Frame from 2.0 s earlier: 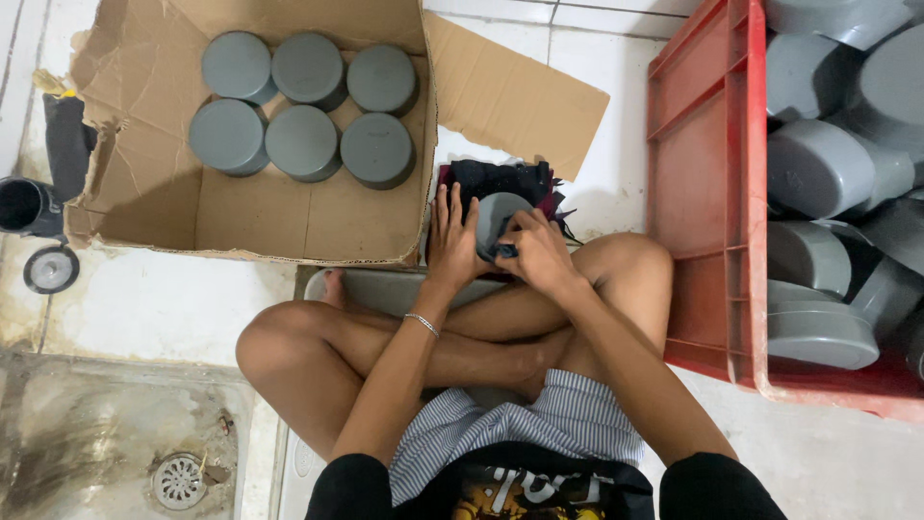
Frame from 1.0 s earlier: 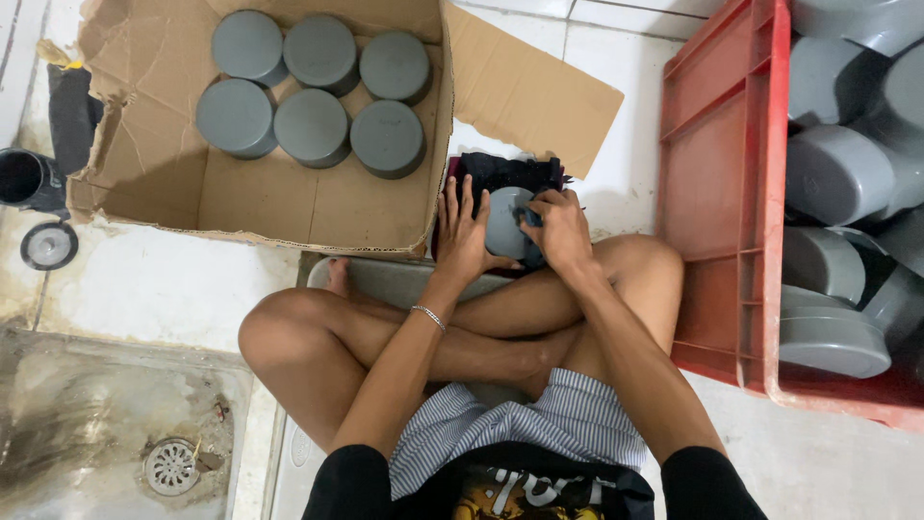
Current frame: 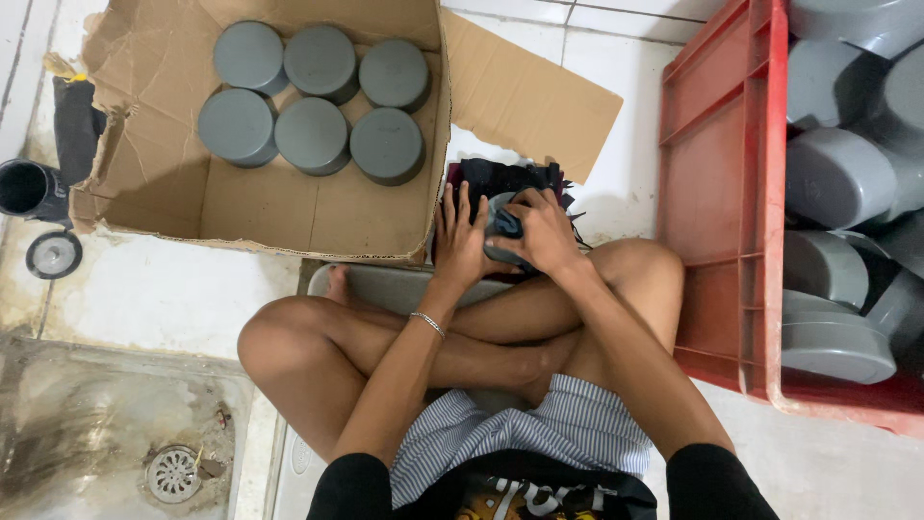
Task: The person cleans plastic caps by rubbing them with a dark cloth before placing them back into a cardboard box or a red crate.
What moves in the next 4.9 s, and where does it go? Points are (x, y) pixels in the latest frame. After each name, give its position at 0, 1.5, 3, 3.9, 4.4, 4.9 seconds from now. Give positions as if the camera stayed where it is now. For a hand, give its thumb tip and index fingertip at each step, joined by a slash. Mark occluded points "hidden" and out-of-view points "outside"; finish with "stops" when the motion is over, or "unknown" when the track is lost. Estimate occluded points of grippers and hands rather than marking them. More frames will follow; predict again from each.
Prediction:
dark blue wiping cloth: (507, 224) (525, 234) (521, 228) (497, 234) (533, 239) (522, 259)
right hand: (494, 242)/(505, 215) (516, 214)/(523, 193) (518, 218)/(523, 201) (494, 228)/(497, 208) (529, 219)/(534, 205) (520, 259)/(522, 247)

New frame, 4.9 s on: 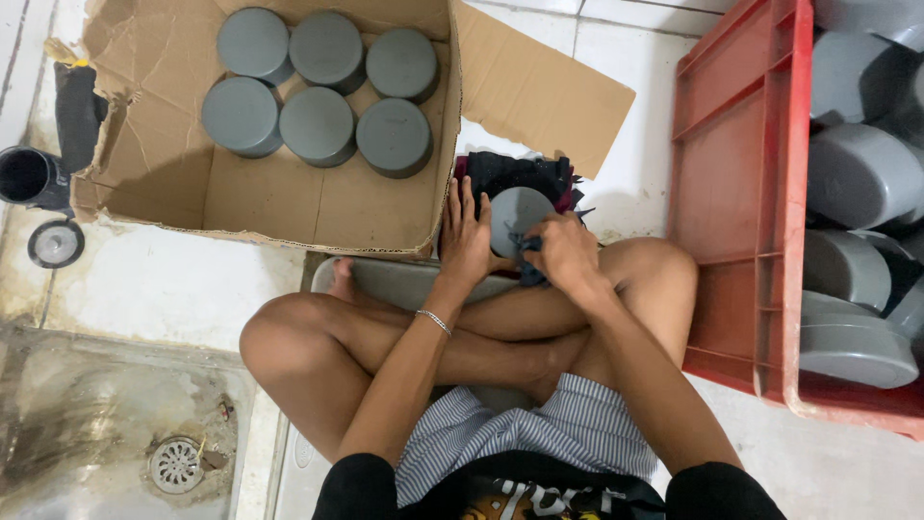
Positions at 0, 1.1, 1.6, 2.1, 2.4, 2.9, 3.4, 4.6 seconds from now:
dark blue wiping cloth: (530, 256) (518, 224) (547, 242) (508, 252) (546, 236) (521, 257) (509, 222) (544, 250)
right hand: (528, 256)/(531, 243) (510, 217)/(514, 201) (542, 228)/(548, 215) (506, 258)/(505, 244) (543, 216)/(547, 203) (521, 255)/(518, 242) (505, 215)/(506, 201) (546, 239)/(543, 226)

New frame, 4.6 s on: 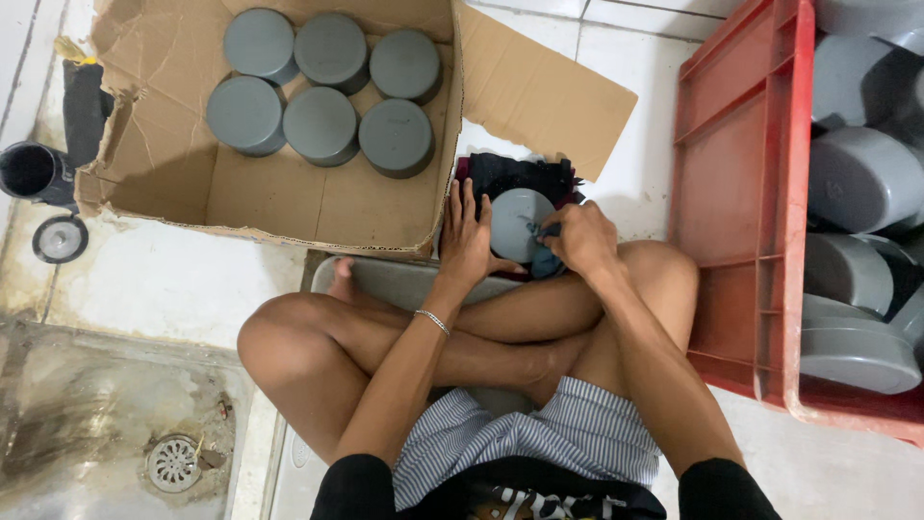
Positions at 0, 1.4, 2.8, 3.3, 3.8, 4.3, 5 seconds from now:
dark blue wiping cloth: (546, 251) (544, 251) (539, 250) (506, 230) (511, 240) stops
left hand: (521, 273)/(487, 197) (519, 273)/(487, 198) (519, 272)/(487, 198) (509, 267)/(484, 200) (499, 258)/(484, 201) stops
right hand: (548, 241)/(544, 227) (546, 241)/(542, 228) (543, 239)/(541, 228) (503, 227)/(499, 216) (505, 224)/(503, 210) (504, 222)/(505, 207) (510, 216)/(512, 202)

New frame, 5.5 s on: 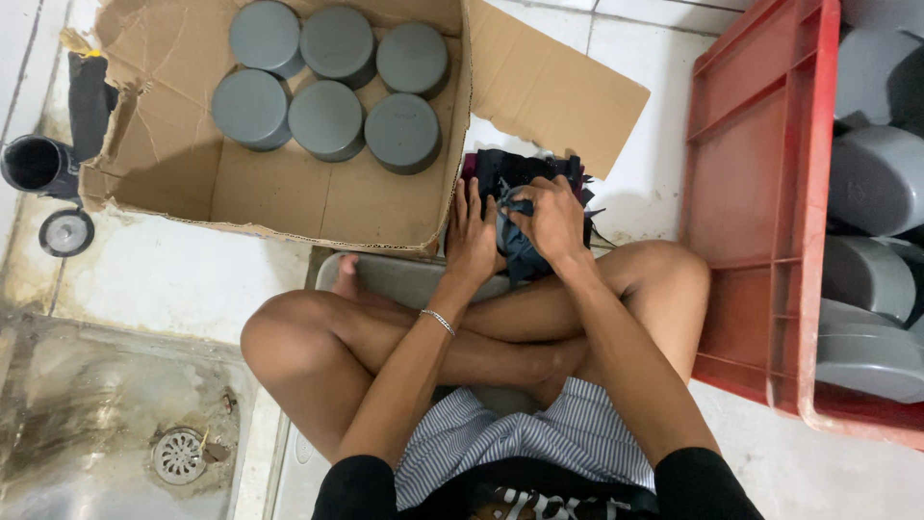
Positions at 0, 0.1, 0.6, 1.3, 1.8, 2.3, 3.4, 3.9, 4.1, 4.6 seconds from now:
dark blue wiping cloth: (521, 241) (521, 242) (525, 244) (516, 246) (539, 229) (563, 238) (536, 229) (558, 231) stops
left hand: (497, 253)/(490, 200) (495, 253)/(490, 201) (507, 261)/(491, 200) (508, 259)/(490, 201) (529, 273)/(492, 200) stops
right hand: (512, 218)/(516, 203) (516, 212)/(522, 198) (512, 236)/(516, 219) (510, 245)/(510, 233) (531, 202)/(531, 190) (559, 231)/(559, 219) (530, 201)/(530, 189) (560, 201)/(565, 194) stops

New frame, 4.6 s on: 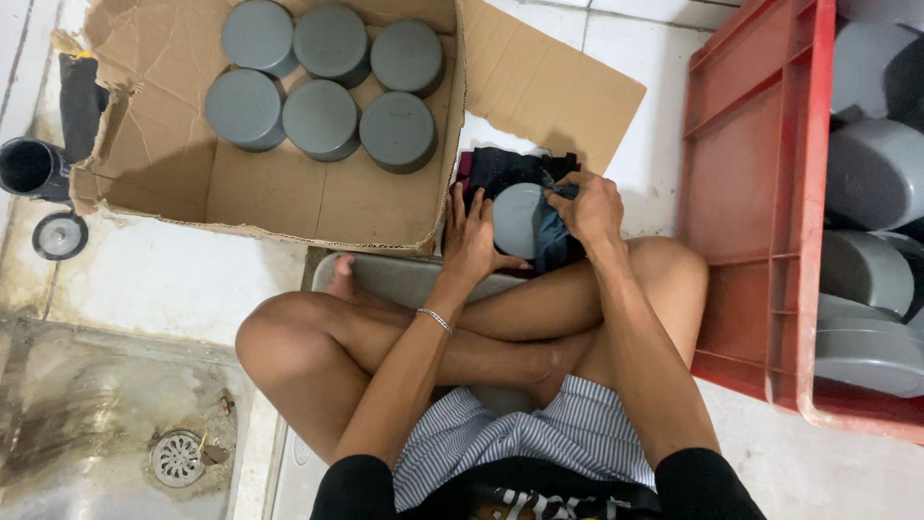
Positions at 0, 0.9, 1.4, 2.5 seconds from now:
gray round plastic cap: (521, 221) (519, 202) stops
left hand: (527, 270)/(489, 200) (522, 225)/(510, 169) (519, 226)/(509, 174) (515, 226)/(506, 179)

